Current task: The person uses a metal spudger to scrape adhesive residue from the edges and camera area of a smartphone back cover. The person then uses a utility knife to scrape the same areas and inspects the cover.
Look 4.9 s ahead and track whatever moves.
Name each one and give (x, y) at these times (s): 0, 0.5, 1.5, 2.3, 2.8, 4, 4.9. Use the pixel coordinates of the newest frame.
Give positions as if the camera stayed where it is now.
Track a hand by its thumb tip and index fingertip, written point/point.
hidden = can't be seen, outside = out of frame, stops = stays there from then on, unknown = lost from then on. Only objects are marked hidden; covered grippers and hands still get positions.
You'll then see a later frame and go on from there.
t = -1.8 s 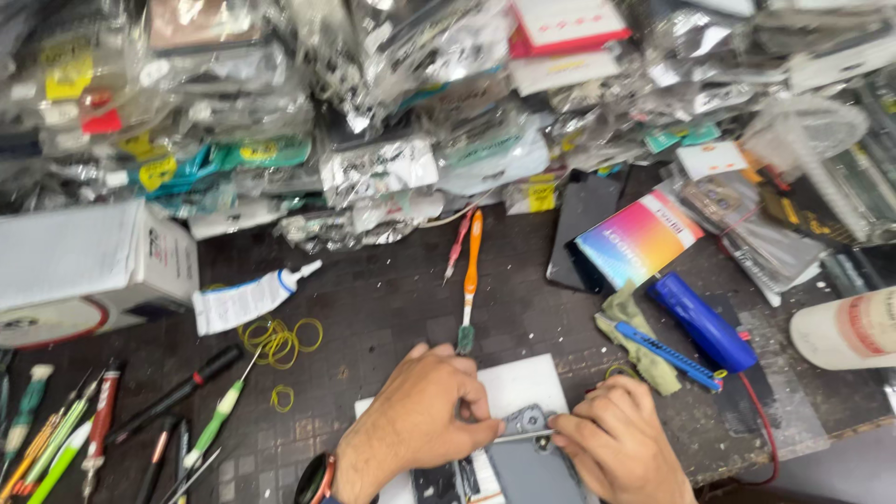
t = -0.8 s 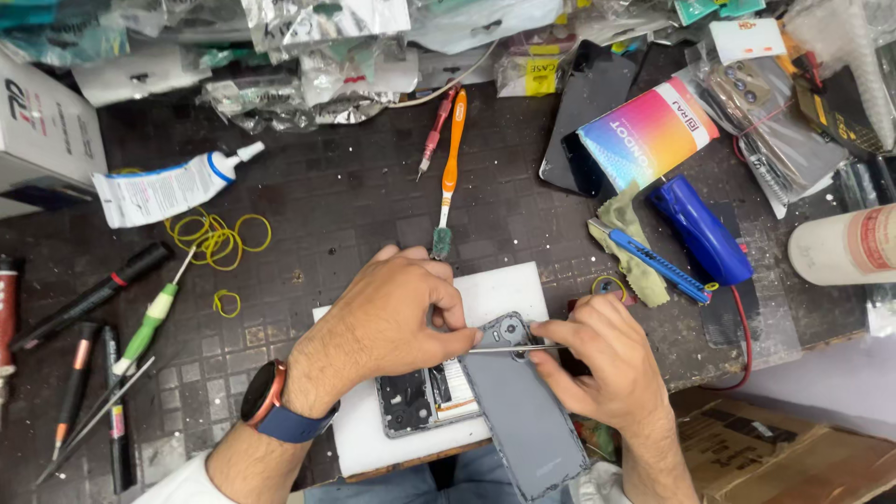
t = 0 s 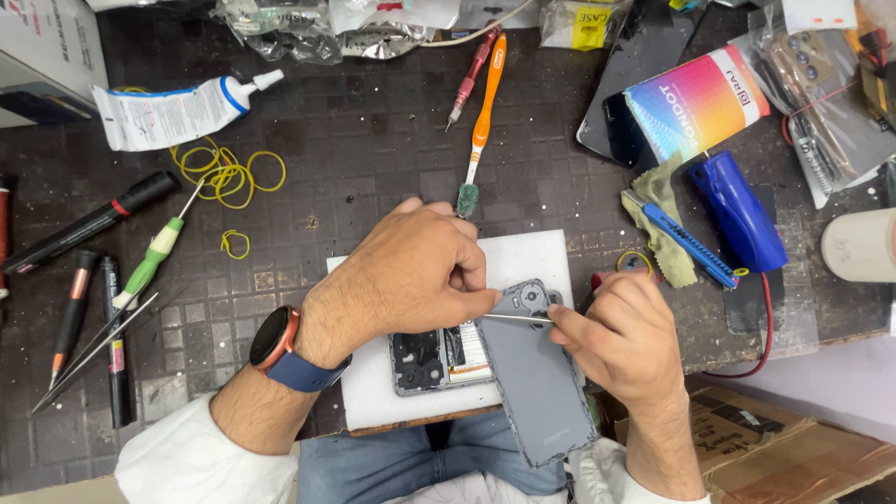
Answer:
grey smartphone back cover: (536, 374) (515, 384) (520, 373) (519, 372) (519, 369) (524, 348) (539, 330)
thin metal spudger: (521, 319) (507, 316) (516, 313) (527, 313) (526, 316) (507, 328) (519, 341)
left hand: (491, 305)/(459, 302) (484, 350)/(483, 297) (487, 348)/(479, 292) (485, 344)/(477, 294) (485, 343)/(476, 293) (486, 368)/(544, 259) (489, 296)/(503, 282)
right hand: (544, 333)/(558, 309) (548, 334)/(541, 312) (555, 330)/(558, 315) (544, 325)/(555, 306) (540, 328)/(558, 318) (542, 343)/(542, 325) (555, 350)/(554, 325)

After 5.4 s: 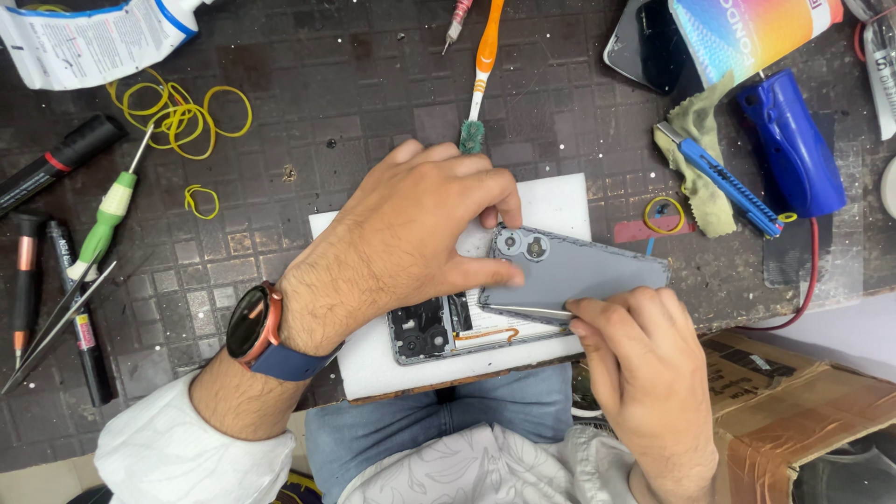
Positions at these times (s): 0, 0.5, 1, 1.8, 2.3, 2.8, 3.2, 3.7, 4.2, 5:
thin metal spudger: (535, 311) (535, 313) (543, 320) (543, 318) (545, 321) (532, 317) (534, 316) (543, 317) (550, 322) (553, 321)
right hand: (575, 325)/(577, 306) (568, 327)/(581, 313) (553, 335)/(576, 313) stops

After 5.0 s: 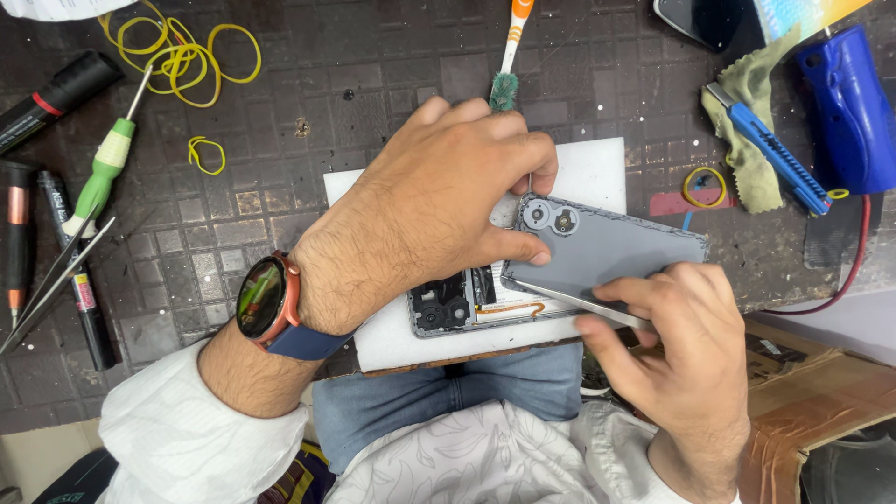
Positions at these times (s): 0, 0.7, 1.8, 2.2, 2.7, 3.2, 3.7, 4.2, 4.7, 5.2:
thin metal spudger: (577, 302) (562, 294) (568, 298) (565, 296) (555, 297) (560, 294) (568, 301) (572, 304) (567, 300) (561, 297)

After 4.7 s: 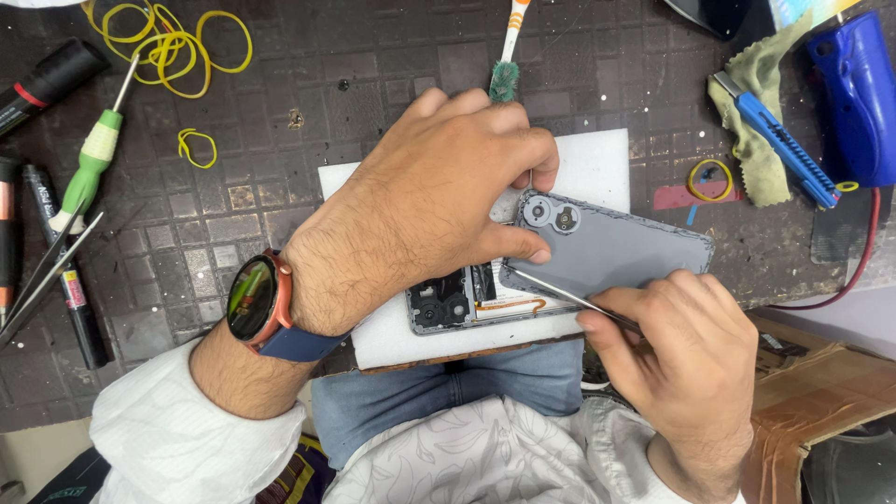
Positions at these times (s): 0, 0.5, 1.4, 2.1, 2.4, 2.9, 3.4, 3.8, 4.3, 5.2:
thin metal spudger: (568, 295) (562, 292) (681, 328) (615, 429) (560, 401) (543, 361) (535, 341) (553, 341) (554, 334) (575, 352)
blue utility knife: (778, 140) (778, 140) (778, 140) (778, 140) (778, 140) (758, 145) (839, 168) outside outside (665, 347)
left hand: (538, 261)/(535, 188) (538, 260)/(535, 188) (555, 213)/(557, 147) (637, 474)/(640, 419) (564, 436)/(566, 433) (531, 379)/(545, 384) (535, 372)/(551, 360) (552, 376)/(568, 362) (553, 376)/(570, 359) (571, 382)/(586, 369)
right hand: (577, 313)/(608, 304) (578, 311)/(607, 295) (673, 323)/(711, 327) (623, 446)/(654, 419) (670, 397)/(710, 347) (794, 190)/(837, 149) (860, 188)/outside outside outside (660, 363)/(660, 342)

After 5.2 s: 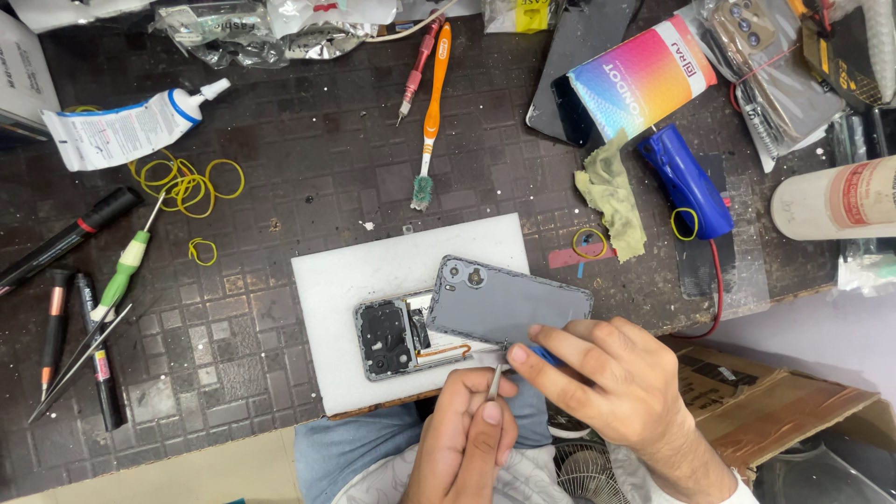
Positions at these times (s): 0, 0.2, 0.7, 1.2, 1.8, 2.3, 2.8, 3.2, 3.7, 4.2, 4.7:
thin metal spudger: (496, 379) (493, 376) (501, 433) (503, 403) (510, 415) (516, 421) (524, 436) (527, 429) (545, 451) (540, 454) (511, 436)
blue utility knife: (539, 356) (538, 354) hidden hidden (570, 223) stops
left hand: (492, 402)/(508, 394) (488, 401)/(507, 392) (497, 444)/(511, 450) (496, 433)/(511, 444) (486, 437)/(492, 474) (494, 443)/(503, 476) (506, 457)/(508, 492) (511, 450)/(515, 487) (523, 469)/(528, 490) (520, 472)/(526, 496) (492, 458)/(502, 478)
right hand: (540, 370)/(520, 345) (540, 367)/(521, 343) (618, 244)/(597, 230) (559, 322)/(538, 304) (532, 380)/(519, 360) (532, 399)/(521, 398) (573, 357)/(576, 360) (599, 373)/(605, 338) (578, 435)/(572, 418) (630, 351)/(639, 333) (689, 273)/(689, 292)

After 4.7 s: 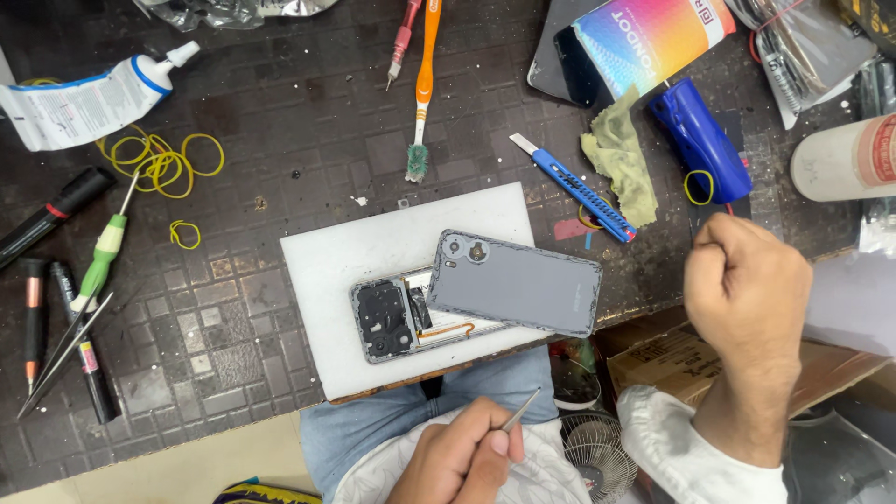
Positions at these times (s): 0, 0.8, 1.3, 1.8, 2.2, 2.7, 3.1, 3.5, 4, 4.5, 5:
grey smartphone back cover: (514, 284) (514, 284) (514, 284) (529, 261) (492, 250) (477, 275) (469, 288) (486, 282) (483, 262) (489, 254) (501, 279)
thin metal spudger: (519, 412) hidden hidden (598, 268) (560, 287) (555, 293) (551, 299) (584, 280) (618, 260) (616, 259) (621, 246)
left hand: (501, 434)/(510, 453) (519, 406)/(521, 406) (483, 369)/(469, 344) (391, 315)/(368, 303) (410, 311)/(371, 258) (446, 241)/(421, 218) (456, 275)/(454, 200) (470, 281)/(474, 257) (466, 264)/(464, 243) (472, 259)/(465, 233) (484, 286)/(468, 261)
right hand: (709, 240)/(707, 261) (566, 474)/(564, 418) (558, 358)/(603, 291) (559, 325)/(586, 231) (508, 337)/(569, 249) (503, 355)/(562, 266) (530, 319)/(543, 231) (574, 287)/(596, 257) (588, 268)/(582, 260) (565, 288)/(577, 276) (592, 282)/(592, 279)

